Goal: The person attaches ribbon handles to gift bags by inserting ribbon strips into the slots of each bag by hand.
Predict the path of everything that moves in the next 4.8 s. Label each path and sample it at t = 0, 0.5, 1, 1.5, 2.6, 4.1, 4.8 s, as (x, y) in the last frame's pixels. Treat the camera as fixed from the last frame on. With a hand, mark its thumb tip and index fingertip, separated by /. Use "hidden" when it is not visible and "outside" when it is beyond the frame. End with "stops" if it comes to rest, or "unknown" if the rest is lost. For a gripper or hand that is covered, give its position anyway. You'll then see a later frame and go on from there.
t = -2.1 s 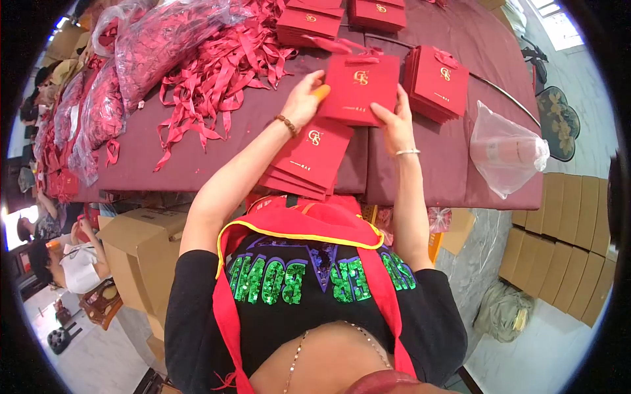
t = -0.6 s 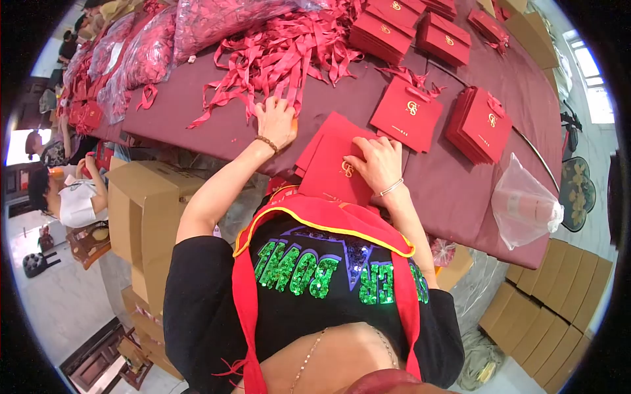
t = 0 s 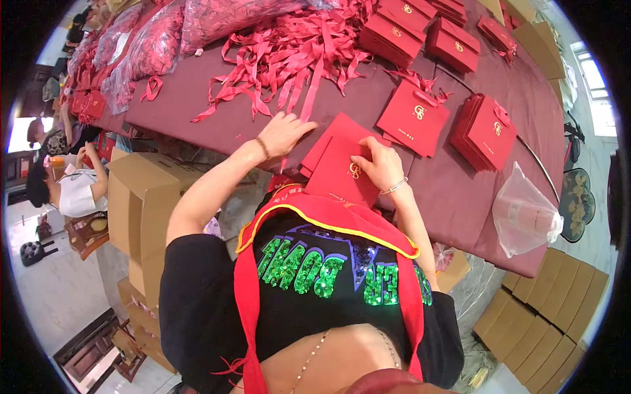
red ribbon strip: hidden (311, 99) (301, 115) (267, 151) (280, 148) (339, 160) (340, 170)
left hand: (299, 135)/(313, 125) (288, 96)/(296, 86) (316, 112)/(316, 106) (341, 157)/(338, 153) (345, 155)/(339, 153) (360, 123)/(359, 122) (338, 152)/(331, 121)
right hand: (354, 157)/(363, 144) (350, 157)/(360, 142) (359, 156)/(363, 142) (360, 158)/(366, 146) (360, 160)/(360, 146) (351, 163)/(355, 151) (378, 176)/(387, 169)

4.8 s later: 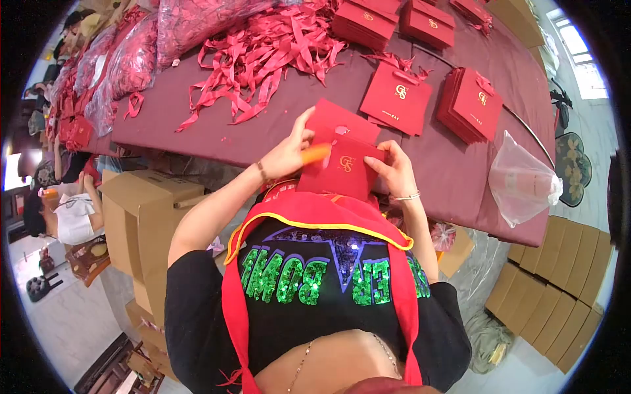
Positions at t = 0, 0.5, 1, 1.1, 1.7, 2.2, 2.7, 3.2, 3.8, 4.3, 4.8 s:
red gift bag with gold logo: (339, 168) (337, 159) (327, 160) (325, 160) (331, 167) (333, 169) (335, 168) (337, 170) (333, 175) (316, 171) (319, 167)
red ribbon strip: (327, 158) (307, 144) (298, 117) (299, 121) (341, 143) (339, 145) hidden hidden hidden (313, 186) (316, 183)
left hand: (323, 139)/(313, 110) (286, 168)/(291, 134) (253, 155)/(270, 84) (291, 150)/(298, 83) (338, 150)/(333, 143) (335, 152)/(334, 146) (335, 152)/(334, 148) (338, 152)/(333, 151) (342, 154)/(333, 147) (334, 144)/(331, 141) (343, 136)/(337, 136)
right hand: (367, 159)/(375, 151) (364, 144)/(373, 136) (358, 145)/(363, 139) (358, 147)/(360, 141) (351, 151)/(358, 139) (350, 150)/(357, 140) (351, 149)/(357, 139) (355, 148)/(358, 140) (354, 159)/(352, 148) (349, 158)/(347, 148) (352, 156)/(352, 146)

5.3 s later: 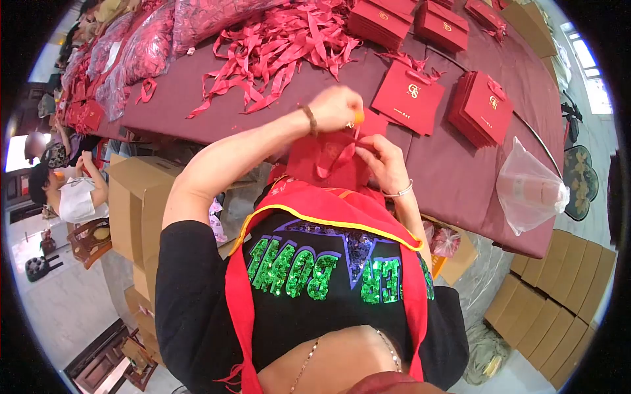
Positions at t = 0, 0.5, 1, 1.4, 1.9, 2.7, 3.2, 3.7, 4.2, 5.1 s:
red gift bag with gold logo: (328, 158) (325, 155) (325, 141) (358, 134) (346, 148) (344, 152) stops
red ribbon strip: (335, 163) (335, 163) (361, 93) (368, 102) (375, 112) (373, 104) (377, 107) (377, 105) (374, 105) hidden
red ribbon strip: hidden hidden hidden hidden hidden (307, 107) (298, 107) (294, 111) (293, 113) (301, 108)
left hand: (360, 116)/(355, 117) (363, 113)/(355, 123) (350, 43)/(364, 54) (351, 106)/(334, 82) (321, 58)/(330, 48) (329, 122)/(333, 115) (333, 125)/(338, 118) (337, 126)/(340, 119) (337, 126)/(339, 121) (335, 129)/(334, 120)
right hand: (360, 151)/(361, 142) (358, 150)/(358, 141) (366, 148)/(369, 138) (409, 120)/(411, 110) (371, 139)/(379, 123) (351, 132)/(357, 114) (352, 134)/(355, 117) (351, 134)/(354, 117) (351, 134)/(351, 117) (345, 135)/(344, 120)

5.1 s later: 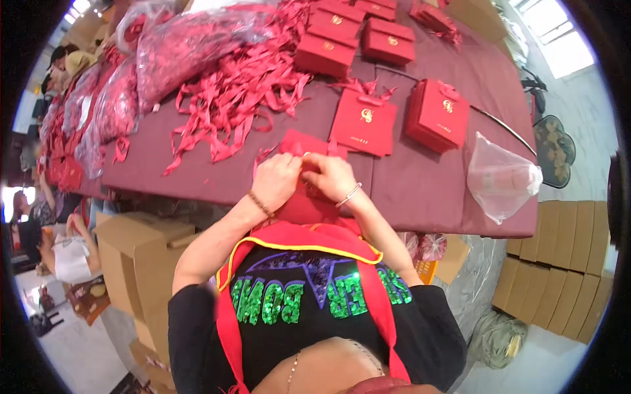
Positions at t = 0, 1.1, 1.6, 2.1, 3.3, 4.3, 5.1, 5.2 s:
red ribbon strip: (261, 158) (255, 187) (256, 191) (258, 191) (276, 185) (271, 184) (287, 156) (289, 152)
left hand: (296, 171)/(293, 164) (278, 165)/(280, 167) (281, 163)/(288, 168) (281, 173)/(283, 175) (290, 143)/(290, 144) (261, 204)/(262, 165) (287, 163)/(293, 160) (306, 174)/(310, 174)
right hand: (305, 175)/(302, 161) (281, 179)/(290, 173) (286, 178)/(291, 167) (285, 185)/(291, 176) (295, 185)/(297, 175) (332, 181)/(334, 171) (325, 186)/(327, 169) (327, 186)/(330, 170)

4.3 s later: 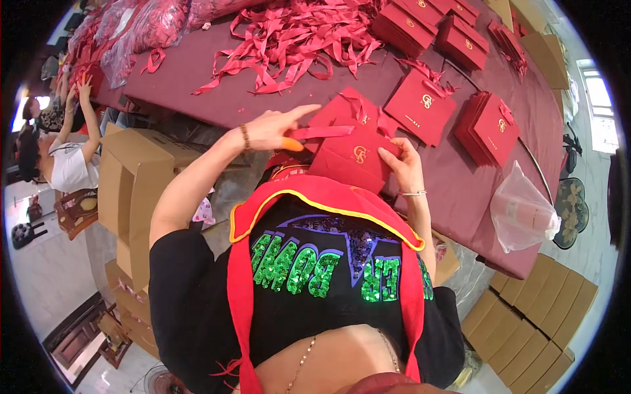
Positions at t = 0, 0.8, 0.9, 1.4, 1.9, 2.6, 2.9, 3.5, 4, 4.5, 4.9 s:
red gift bag with gold logo: (353, 161) (344, 154) (345, 155) (345, 157) (348, 159) (348, 159) (346, 159) (346, 162) (346, 158) (342, 158) (328, 158)
red ribbon strip: (319, 132) (349, 109) (353, 105) (311, 118) (303, 119) (299, 123) (298, 123) (300, 127) (299, 131) (295, 131) (322, 153)
left hand: (302, 149)/(315, 110) (351, 114)/(357, 114) (365, 133)/(366, 135) (358, 134)/(354, 138) (357, 142)/(347, 139) (355, 143)/(346, 142) (355, 144)/(345, 143) (359, 142)/(346, 144) (357, 145)/(350, 139) (359, 141)/(359, 126) (355, 123)/(348, 123)
right hand: (381, 151)/(385, 142) (371, 153)/(378, 137) (372, 154)/(380, 139) (366, 151)/(373, 137) (371, 143)/(370, 132) (369, 144)/(370, 131) (374, 139)/(369, 133) (370, 144)/(369, 135) (366, 147)/(365, 134) (365, 147)/(363, 133) (360, 151)/(364, 139)

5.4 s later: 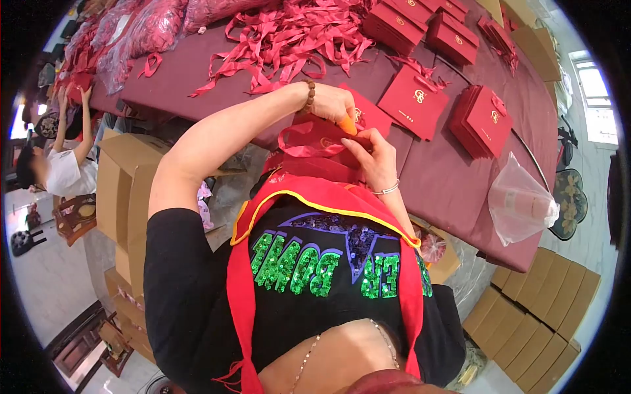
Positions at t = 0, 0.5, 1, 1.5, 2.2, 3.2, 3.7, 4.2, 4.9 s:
red gift bag with gold logo: (320, 153) (326, 155) (326, 149) (329, 142) (347, 146) (345, 147) (370, 130) (395, 62) (419, 98)
red ribbon strip: (305, 151) (318, 145) (316, 150) (348, 132) (359, 139) (362, 125) (399, 110) (418, 95) (434, 81)
stack of flat red gift bags: (362, 113) (362, 113) (362, 113) (362, 113) (362, 113) (362, 113) (362, 113) (362, 113) (352, 127)
left hand: (348, 133)/(340, 135) (358, 125)/(352, 123) (354, 99)/(351, 104) (350, 53)/(353, 55) (327, 82)/(330, 89) (354, 63)/(354, 78) (353, 122)/(356, 92) (372, 100)/(384, 73) (335, 114)/(336, 93)
right hand: (346, 143)/(356, 137) (354, 144)/(359, 138) (352, 145)/(357, 137) (352, 148)/(360, 134) (372, 150)/(379, 139) (369, 152)/(384, 131) (396, 126)/(406, 124) (413, 113)/(419, 106) (427, 110)/(446, 99)

